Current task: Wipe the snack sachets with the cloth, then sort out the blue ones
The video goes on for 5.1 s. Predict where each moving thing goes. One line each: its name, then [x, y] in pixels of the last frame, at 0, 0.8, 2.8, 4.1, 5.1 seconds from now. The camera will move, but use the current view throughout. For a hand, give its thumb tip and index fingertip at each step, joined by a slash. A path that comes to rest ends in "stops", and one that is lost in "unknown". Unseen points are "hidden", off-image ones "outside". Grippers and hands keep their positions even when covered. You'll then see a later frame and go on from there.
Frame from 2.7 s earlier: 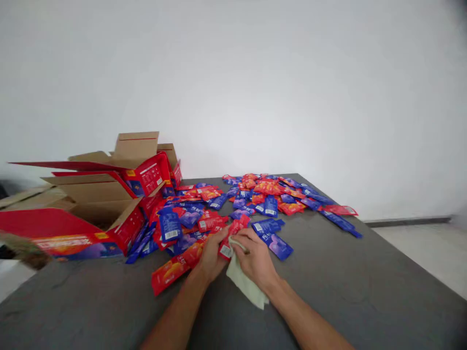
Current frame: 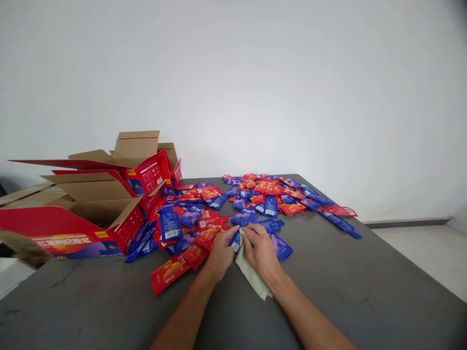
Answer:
pale green cloth: [252, 272] [250, 275] [264, 286] [258, 267] [246, 276]
blue snack sachet: hidden [234, 229] [201, 228] stops
blue snack sachet: [281, 248] [281, 248] [243, 250] [240, 248] [233, 241]
right hand: [247, 235]/[239, 229] [245, 236]/[240, 230] [250, 249]/[246, 247] [250, 231]/[243, 227] [240, 239]/[237, 236]

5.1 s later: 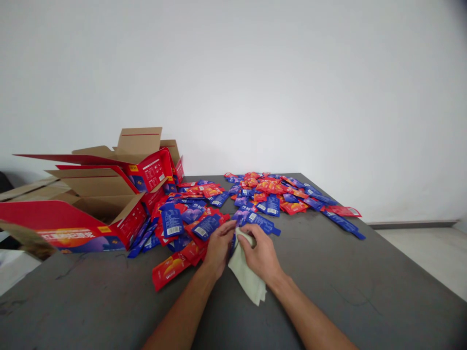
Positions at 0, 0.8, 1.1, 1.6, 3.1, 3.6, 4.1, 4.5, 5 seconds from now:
pale green cloth: [247, 274] [246, 291] [253, 282] [267, 275] [254, 264] [249, 278] [248, 270] [244, 275] [260, 255]
blue snack sachet: [234, 239] [239, 233] [234, 229] [212, 227] [202, 226] stops
blue snack sachet: [263, 225] [263, 225] [263, 225] [260, 223] [241, 235] [243, 219] [237, 221] [245, 221] [246, 234]
left hand: [236, 232]/[235, 221] [234, 232]/[236, 222] [234, 235]/[238, 220] [226, 245]/[231, 238] [238, 246]/[245, 225] [236, 240]/[237, 218] [234, 229]/[229, 214] [234, 227]/[235, 215] [245, 237]/[248, 226]
right hand: [241, 238]/[238, 234] [231, 251]/[223, 250] [243, 241]/[238, 237] [261, 241]/[258, 229] [253, 228]/[249, 223] [238, 242]/[230, 238] [247, 232]/[244, 229] [237, 241]/[232, 237] [260, 225]/[254, 219]

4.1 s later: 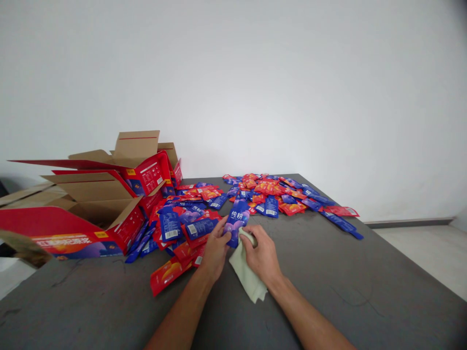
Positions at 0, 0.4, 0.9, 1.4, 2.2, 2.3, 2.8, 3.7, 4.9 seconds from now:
pale green cloth: [247, 272] [243, 278] [259, 257] [254, 280] [258, 279] [258, 277] [260, 274] [259, 254] [247, 272]
blue snack sachet: [236, 224] [243, 223] [245, 236] [243, 229] [208, 248] stops
blue snack sachet: [238, 218] [238, 218] [238, 218] [238, 218] [238, 218] [244, 217] [248, 213] [245, 238] [240, 231]
left hand: [233, 231]/[228, 217] [233, 229]/[234, 217] [244, 239]/[247, 228] [240, 236]/[240, 223] [232, 232]/[234, 230] [235, 222]/[239, 221] [240, 222]/[242, 214] [240, 253]/[247, 227] [235, 229]/[238, 226]
right hand: [245, 234]/[243, 231] [236, 243]/[231, 239] [258, 226]/[253, 221] [246, 242]/[237, 239] [250, 240]/[243, 238] [251, 239]/[244, 238] [254, 236]/[249, 238] [259, 225]/[254, 218] [240, 240]/[234, 234]

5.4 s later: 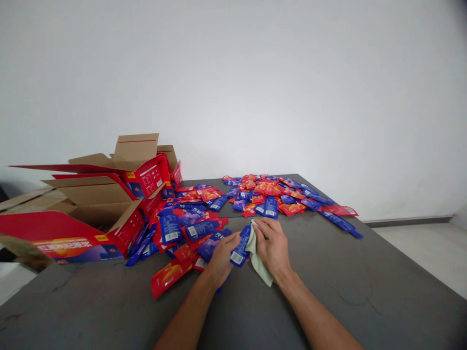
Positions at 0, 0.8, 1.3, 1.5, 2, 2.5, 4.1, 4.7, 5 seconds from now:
pale green cloth: [258, 259] [280, 261] [271, 263] stops
blue snack sachet: [242, 246] [226, 232] [214, 242] [209, 236] hidden hidden hidden hidden hidden
bunch of red and blue sachets: [194, 246] [194, 246] [198, 250] [195, 246] [195, 233] [181, 225] [178, 226] [171, 241] [171, 241]
left hand: [243, 234]/[248, 231] [229, 238]/[228, 222] [204, 241]/[191, 225] [202, 241]/[189, 228] [195, 242]/[196, 237] [174, 231]/[181, 225] [198, 228]/[198, 219] [219, 219]/[216, 213] [257, 207]/[251, 196]
right hand: [255, 228]/[250, 222] [254, 243]/[248, 236] [212, 300]/[221, 244] [202, 295]/[214, 239] [196, 276]/[204, 231] [180, 260]/[186, 220] [204, 220]/[205, 219] [225, 209]/[223, 214] [264, 195]/[263, 196]

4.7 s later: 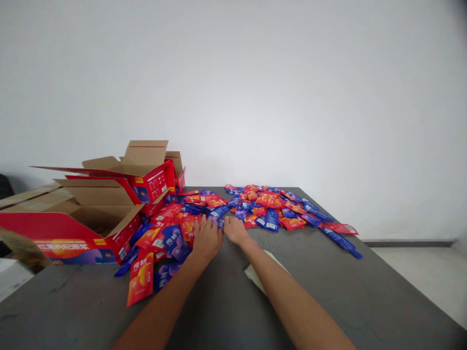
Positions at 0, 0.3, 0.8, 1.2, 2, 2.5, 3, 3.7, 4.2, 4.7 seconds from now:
pale green cloth: [263, 273] [263, 273] [263, 273] [263, 273] [263, 273] [274, 296] [257, 284] [245, 265] [253, 258] [254, 278]
heap of red and blue sachets: [269, 208] [269, 208] [272, 207] [272, 212] [282, 235] stops
left hand: [221, 229]/[218, 223] [259, 219]/[253, 208] [268, 212]/[259, 199] [270, 221]/[264, 207] [270, 245]/[267, 233] [256, 270]/[259, 265] [245, 247]/[245, 246] [239, 241]/[241, 246] [236, 237]/[238, 244] [239, 244]/[238, 241]
right hand: [227, 219]/[225, 224] [266, 208]/[265, 208] [281, 203]/[285, 200] [278, 214]/[280, 211] [288, 245]/[287, 238] [268, 247]/[264, 244] [244, 245]/[245, 251] [243, 251]/[240, 240] [253, 241]/[251, 237] [249, 257]/[244, 252]

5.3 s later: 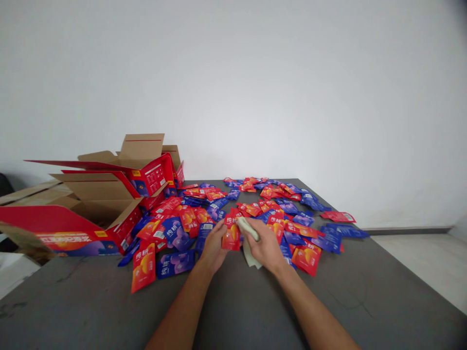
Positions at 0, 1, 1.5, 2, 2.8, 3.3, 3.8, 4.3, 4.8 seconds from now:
pale green cloth: [249, 243] [236, 245] [242, 256] [245, 246] [253, 264] [260, 262] [255, 260] [254, 253] [241, 255]
red snack sachet: [231, 233] [232, 231] [228, 229] [236, 243] [219, 223] [190, 244] stops
blue snack sachet: hidden hidden hidden hidden [244, 239] [246, 239] [238, 240] [241, 239] [235, 224]
left hand: [229, 225]/[229, 217] [228, 224]/[230, 217] [227, 229]/[222, 217] [234, 225]/[241, 225] [226, 228]/[228, 218] [233, 236]/[235, 232] [239, 237]/[238, 225] [241, 252]/[244, 222] [230, 240]/[229, 216]
right hand: [247, 232]/[242, 221] [240, 242]/[228, 234] [240, 235]/[239, 228] [245, 234]/[237, 224] [249, 239]/[241, 232] [257, 235]/[251, 230] [250, 234]/[243, 228] [253, 232]/[244, 221] [239, 247]/[225, 237]

